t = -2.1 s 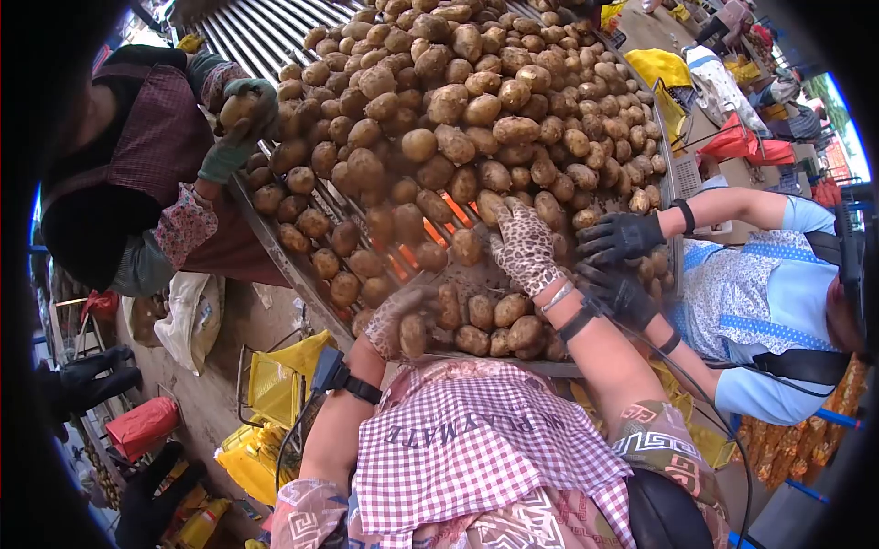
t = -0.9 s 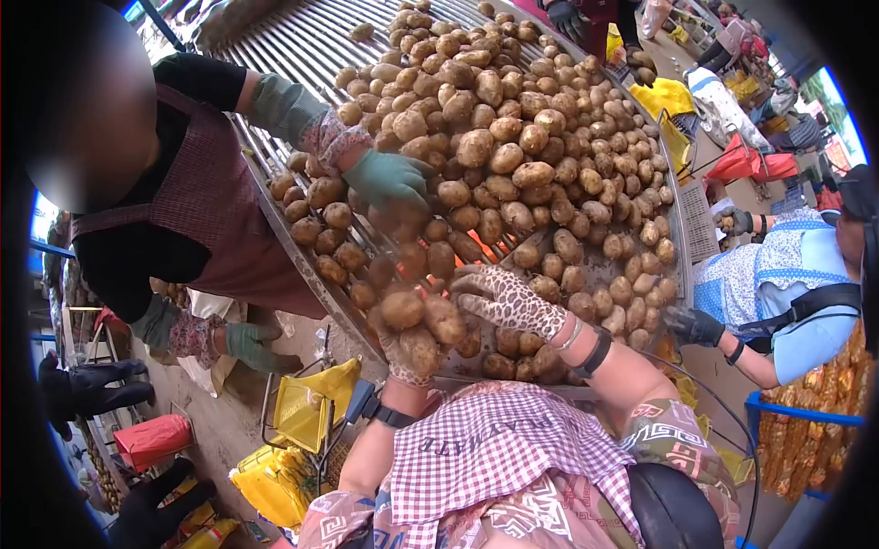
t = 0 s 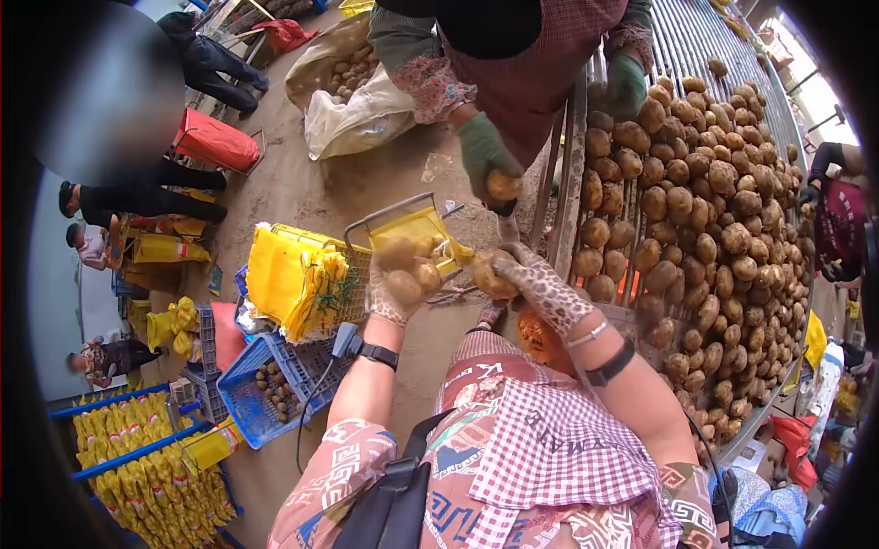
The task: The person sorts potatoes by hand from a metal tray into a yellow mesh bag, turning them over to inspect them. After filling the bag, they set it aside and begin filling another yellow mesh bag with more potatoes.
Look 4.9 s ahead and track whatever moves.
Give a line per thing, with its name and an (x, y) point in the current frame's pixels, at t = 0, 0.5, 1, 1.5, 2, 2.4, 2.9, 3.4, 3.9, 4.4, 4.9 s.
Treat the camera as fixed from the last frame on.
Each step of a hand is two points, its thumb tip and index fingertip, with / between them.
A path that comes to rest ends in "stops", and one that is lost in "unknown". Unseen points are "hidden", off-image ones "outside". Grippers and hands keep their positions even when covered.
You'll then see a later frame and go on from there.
handful of large potatoes: hidden hidden hidden hidden (680, 390) (665, 373) (689, 366) (645, 334) (629, 307) (417, 248) hidden
left hand: (376, 248)/(419, 238) (404, 249)/(400, 247) (616, 369)/(637, 342) (640, 403)/(661, 377) (675, 409)/(685, 394) (687, 354)/(685, 368) (705, 357)/(701, 360) (650, 300)/(668, 331) (621, 281)/(645, 291) (392, 231)/(420, 223) (436, 271)/(431, 265)
right hand: (495, 264)/(494, 254) (602, 310)/(621, 282) (649, 406)/(661, 396) (705, 444)/(709, 443) (683, 412)/(700, 402) (709, 369)/(724, 367) (705, 360)/(708, 350) (695, 318)/(713, 297) (652, 342)/(668, 316) (613, 343)/(614, 325) (617, 378)/(619, 369)

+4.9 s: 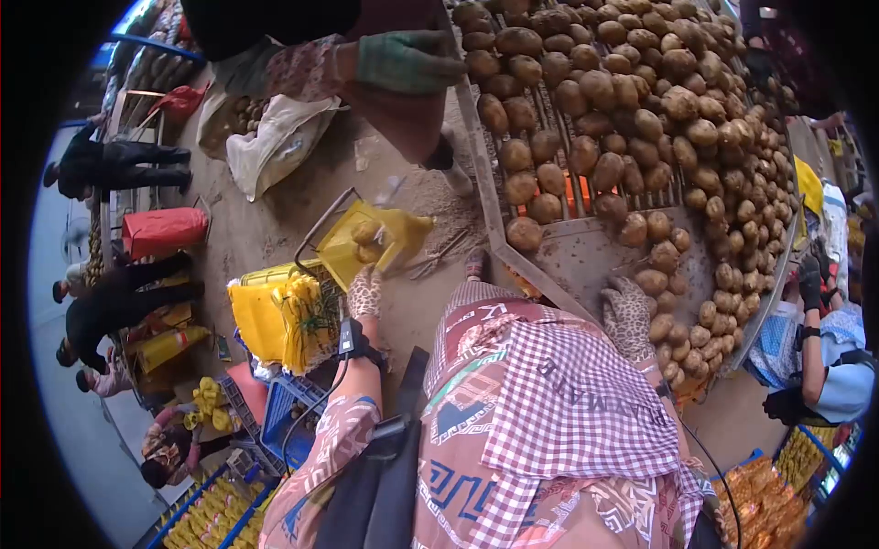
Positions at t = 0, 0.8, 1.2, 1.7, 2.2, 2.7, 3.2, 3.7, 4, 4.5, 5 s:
yellow mesh bag: (371, 240) (368, 245) (373, 247) (360, 239) (349, 231) (353, 249) (331, 264) (334, 305) (361, 326) (486, 396) (500, 457)
metal bag stand: (336, 233) (358, 261) (367, 259) (380, 268) (388, 279) stops
left hand: (375, 271)/(369, 266) (353, 265)/(356, 272) (349, 276)/(354, 274) (341, 273)/(347, 271) (319, 271)/(325, 269) (285, 248)/(296, 247) (280, 240)/(279, 230) (294, 310)/(293, 299) (328, 315)/(320, 303) (496, 417)/(491, 408) (516, 482)/(518, 472)
right hand: (607, 302)/(606, 291) (379, 338)/(386, 321) (351, 323)/(355, 320) (362, 347)/(385, 339) (334, 255)/(335, 260) (315, 263)/(321, 272) (290, 304)/(295, 310) (306, 361)/(313, 358) (383, 392)/(384, 391) (471, 455)/(465, 448) (490, 506)/(485, 498)

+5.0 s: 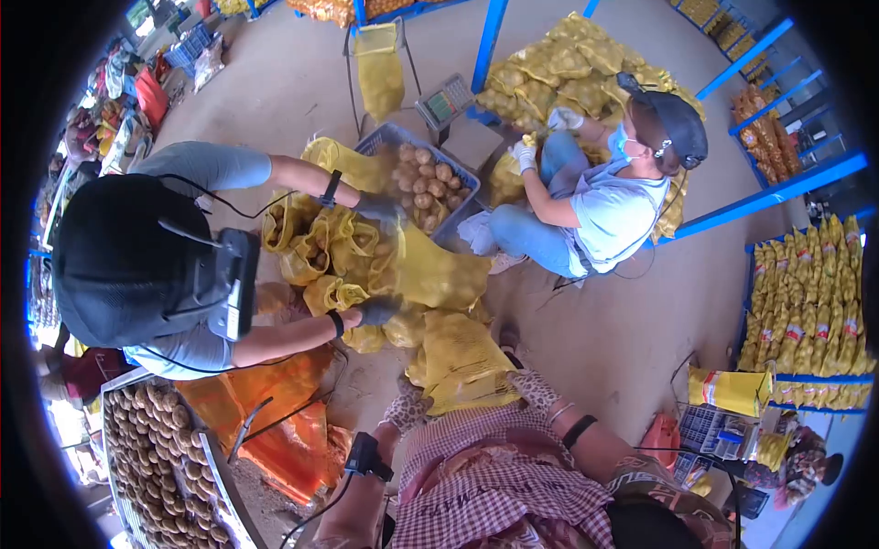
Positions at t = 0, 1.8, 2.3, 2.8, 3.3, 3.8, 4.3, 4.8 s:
yellow mesh bag: (460, 364) (441, 359) (441, 359) (441, 359) (441, 359) hidden hidden hidden
left hand: (430, 402)/(422, 401) (429, 342)/(427, 342) (382, 426)/(381, 425) (486, 517)/(487, 515) (470, 542)/(468, 537) outside (241, 525)/(226, 522) (213, 478)/(202, 471)
right hand: (503, 373)/(500, 381) (486, 344)/(483, 341) (518, 361)/(521, 356) (473, 302)/(475, 303) (398, 441)/(402, 435) (290, 535)/(282, 529) (220, 507)/(220, 503) (206, 471)/(201, 464)

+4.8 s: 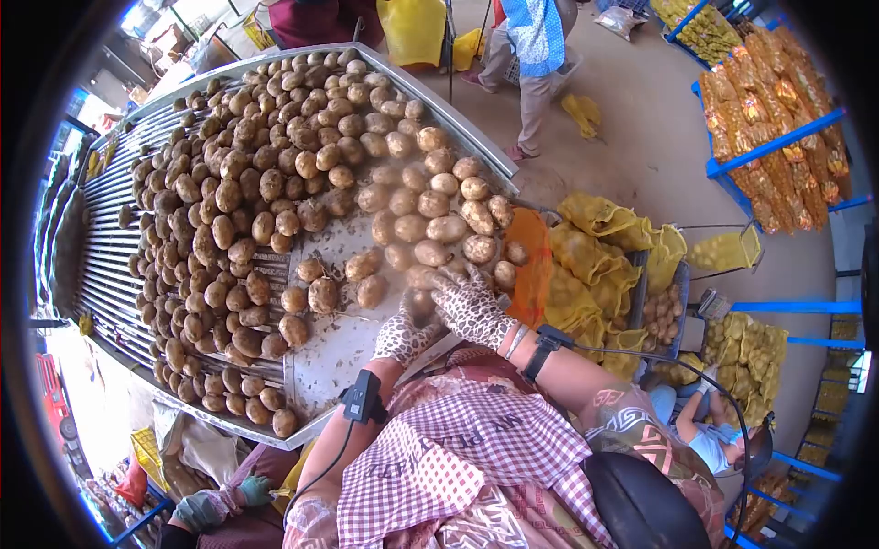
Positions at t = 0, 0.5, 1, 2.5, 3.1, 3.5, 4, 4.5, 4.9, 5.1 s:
cluster of small potatoes: (446, 240) (441, 226) (441, 211) (453, 245) (461, 246) (460, 244) (463, 224) (423, 253) (452, 253) (469, 257)
left hand: (441, 326)/(409, 289) (453, 316)/(458, 274) (343, 290)/(304, 260) (378, 332)/(345, 293) (405, 303)/(376, 269) (422, 280)/(392, 248) (450, 261)/(433, 226) (394, 281)/(364, 256) (424, 266)/(407, 229) (453, 270)/(439, 232)
right hand: (439, 309)/(433, 292) (479, 215)/(479, 208) (392, 140)/(399, 123) (394, 194)/(380, 172) (460, 209)/(449, 190) (484, 208)/(484, 195) (429, 172)/(435, 155) (402, 228)/(389, 206) (451, 227)/(435, 216) (472, 231)/(462, 224)

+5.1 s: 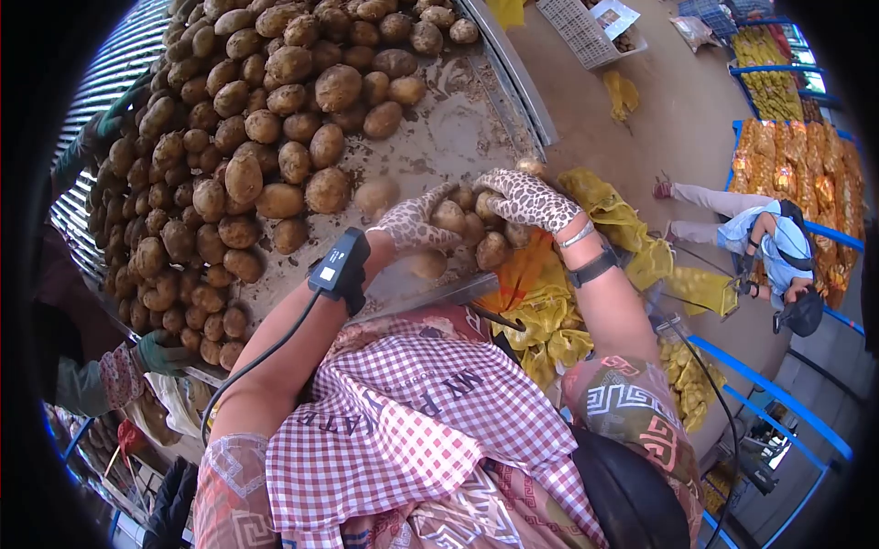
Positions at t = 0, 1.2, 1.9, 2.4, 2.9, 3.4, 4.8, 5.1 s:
pair of brown potatoes: hidden (292, 332) (338, 274) (348, 295) (253, 386) (226, 461) hidden hidden
left hand: (460, 246)/(453, 188) (268, 316)/(273, 305) (299, 280)/(321, 272) (280, 285)/(289, 274) (234, 417)/(240, 377) (214, 464)/(210, 444) (255, 376)/(241, 315) (254, 385)/(259, 326)
right hand: (491, 199)/(481, 185) (420, 236)/(394, 203) (388, 290)/(352, 254) (338, 308)/(325, 260) (236, 364)/(235, 359) (233, 367)/(229, 352) (245, 347)/(233, 333) (247, 349)/(238, 333)

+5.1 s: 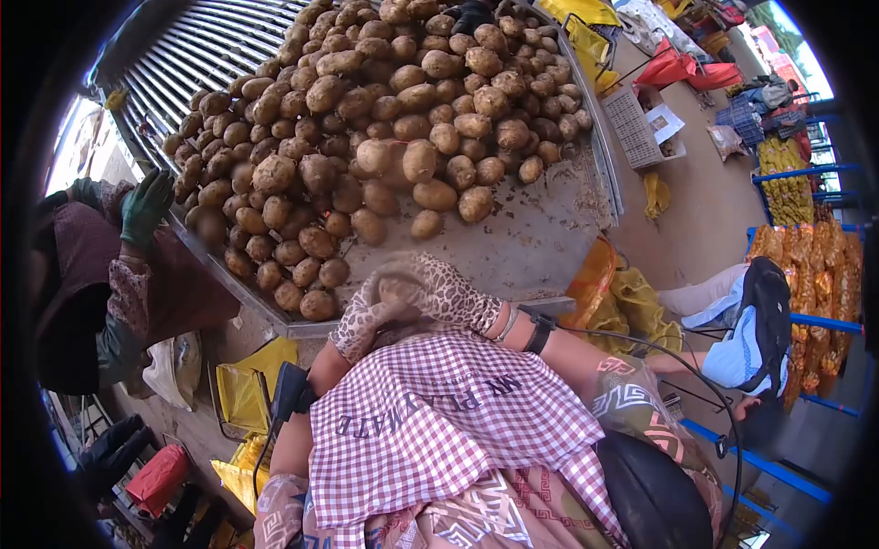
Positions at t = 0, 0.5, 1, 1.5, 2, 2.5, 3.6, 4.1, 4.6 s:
handful of oval potatoes: (400, 290) (383, 301) (362, 305) (304, 327) (226, 422) (250, 403) hidden hidden hidden
round brown potato: (475, 203) (478, 205) (360, 282) (285, 317) (215, 423) hidden hidden hidden hidden
smooth brown potato: hidden hidden hidden hidden (347, 282) (303, 332) hidden hidden hidden
handful of muddy potatoes: hidden hidden hidden hidden hidden hidden (443, 232) (438, 241) (395, 231)
large muddy potato: hidden hidden hidden hidden hidden hidden (513, 134) (513, 134) (495, 161)
left hand: (406, 304)/(403, 268) (363, 261)/(389, 258) (333, 284)/(372, 272) (261, 327)/(292, 289) (212, 438)/(212, 413) (230, 421)/(239, 409) (388, 241)/(406, 233) (431, 211)/(448, 208) (367, 203)/(416, 191)
right hand: (403, 274)/(395, 259) (480, 196)/(482, 181) (425, 212)/(442, 175) (347, 282)/(352, 249) (458, 255)/(454, 226) (241, 374)/(243, 365) (455, 230)/(460, 203) (474, 192)/(481, 170) (516, 138)/(482, 146)

